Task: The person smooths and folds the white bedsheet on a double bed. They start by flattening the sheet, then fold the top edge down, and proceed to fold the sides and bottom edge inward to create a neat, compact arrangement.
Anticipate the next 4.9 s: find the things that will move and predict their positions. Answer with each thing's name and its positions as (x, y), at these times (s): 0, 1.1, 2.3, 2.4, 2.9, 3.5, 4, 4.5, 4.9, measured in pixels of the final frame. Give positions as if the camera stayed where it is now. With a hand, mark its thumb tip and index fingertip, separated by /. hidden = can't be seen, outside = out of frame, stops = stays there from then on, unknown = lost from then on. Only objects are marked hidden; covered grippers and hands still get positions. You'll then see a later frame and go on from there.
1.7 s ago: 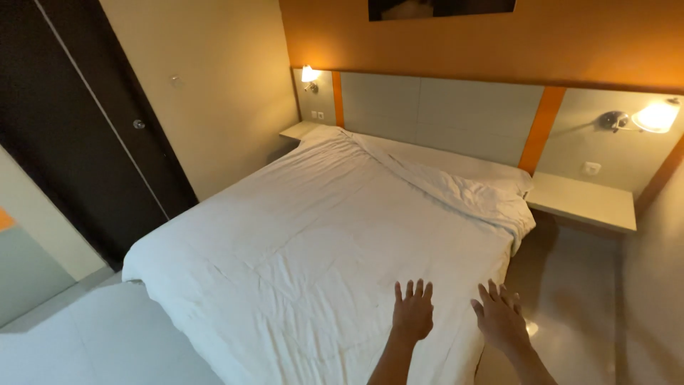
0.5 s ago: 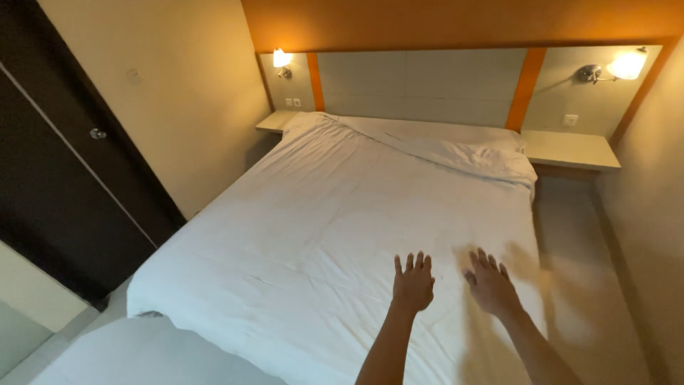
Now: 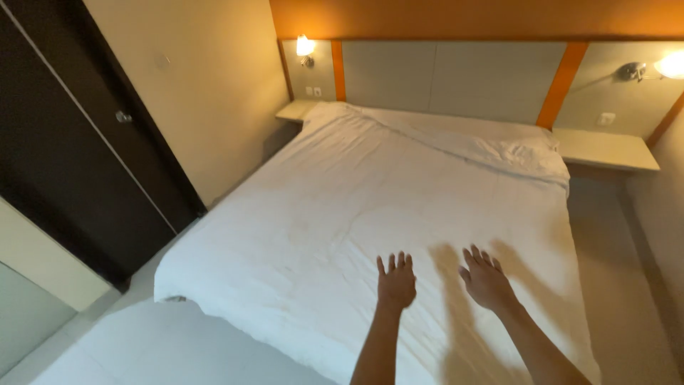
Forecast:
left hand: (413, 278)/(406, 256) (256, 238)/(256, 216) (166, 195)/(167, 180) (166, 192)/(167, 177) (168, 167)/(171, 154) (196, 144)/(201, 133) (234, 121)/(239, 111) (259, 104)/(264, 97) (275, 96)/(280, 89)
right hand: (461, 268)/(466, 249) (284, 225)/(293, 210) (202, 180)/(212, 170) (201, 175)/(212, 166) (196, 154)/(206, 146) (213, 146)/(223, 140) (253, 124)/(264, 120) (276, 107)/(286, 103) (289, 103)/(299, 100)

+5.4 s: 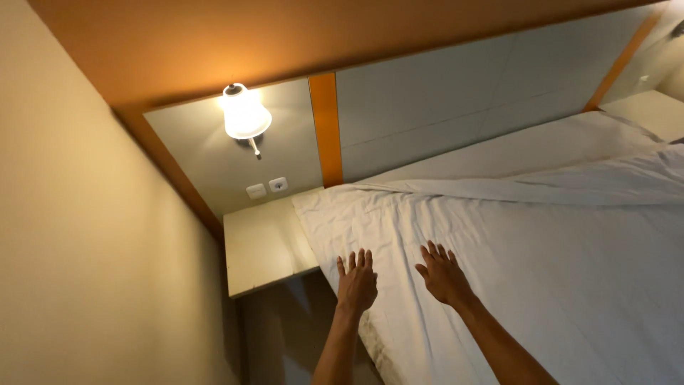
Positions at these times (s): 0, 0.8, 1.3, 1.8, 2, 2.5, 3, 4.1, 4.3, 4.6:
white quilted bedsheet: (524, 273) (524, 273) (396, 230) (402, 232) (409, 234) (431, 265) (441, 278) (429, 279) (427, 284) (422, 285)
left hand: (374, 273)/(366, 248) (372, 224)/(369, 208) (368, 196)/(361, 177) (357, 203)/(357, 187) (361, 214)/(360, 195) (372, 247)/(367, 227) (395, 270)/(385, 247) (362, 275)/(361, 253) (359, 271)/(351, 255) (354, 266)/(345, 253)
right hand: (418, 264)/(424, 246) (392, 214)/(394, 202) (379, 195)/(386, 174) (399, 191)/(387, 178) (405, 202)/(390, 188) (413, 236)/(399, 218) (437, 247)/(417, 229) (401, 264)/(396, 246) (364, 271)/(354, 255) (356, 265)/(349, 251)

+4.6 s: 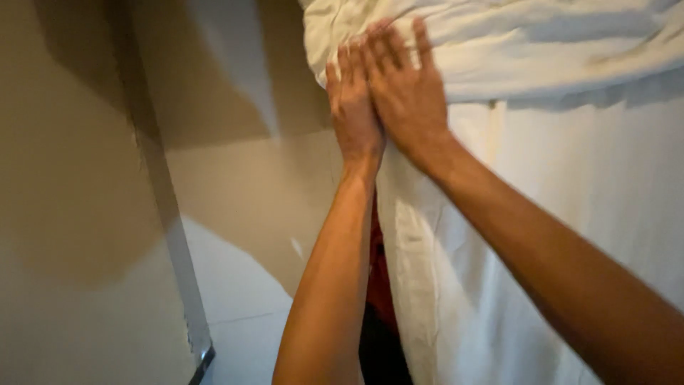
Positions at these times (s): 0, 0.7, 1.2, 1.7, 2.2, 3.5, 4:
white quilted bedsheet: (524, 166) (521, 158) (646, 201) (600, 223) (566, 188) (566, 215) (612, 195)
left hand: (367, 80)/(354, 38) (372, 141)/(370, 93) (503, 122)/(522, 71) (583, 133)/(624, 90) (597, 90)/(620, 51) (525, 130)/(562, 86) (500, 142)/(530, 99)
right hand: (376, 79)/(368, 35) (394, 99)/(376, 54) (513, 141)/(567, 67) (660, 142)/outside (655, 71)/outside (577, 127)/(582, 82) (547, 142)/(548, 97)

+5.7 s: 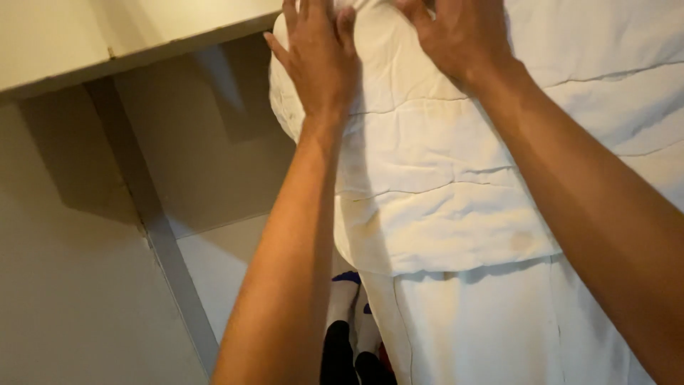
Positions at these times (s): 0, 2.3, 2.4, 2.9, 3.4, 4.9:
white quilted bedsheet: (486, 198) (489, 194) (497, 197) (525, 174) (543, 203) (568, 134)
left hand: (344, 11)/outside (367, 38)/outside (366, 42)/outside (400, 89)/(393, 44) (411, 149)/(386, 95) (526, 323)/(477, 237)

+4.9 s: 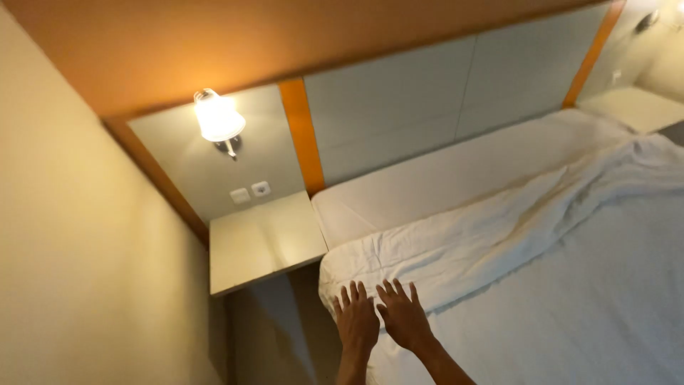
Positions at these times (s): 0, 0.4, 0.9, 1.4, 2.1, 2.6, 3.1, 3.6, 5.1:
left hand: (372, 299)/(359, 283) (369, 333)/(355, 307) outside/(358, 375) outside outside unknown
right hand: (377, 304)/(378, 285) (384, 322)/(388, 296) outside/(425, 365) outside outside unknown

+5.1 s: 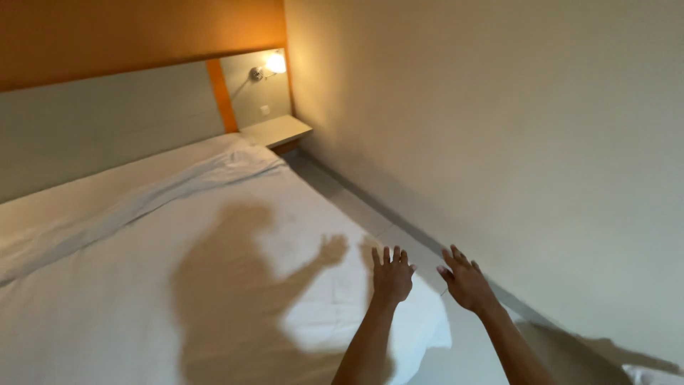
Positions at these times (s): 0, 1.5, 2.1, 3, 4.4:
white quilted bedsheet: (214, 273) (214, 273) (214, 273) (214, 273) (214, 252)
left hand: (413, 266)/(402, 250) (397, 160)/(384, 159) (332, 139)/(320, 140) (272, 164)/(263, 158) (247, 153)/(237, 146)
right hand: (440, 267)/(446, 249) (400, 159)/(394, 151) (334, 125)/(327, 120) (275, 152)/(268, 148) (258, 156)/(245, 145)

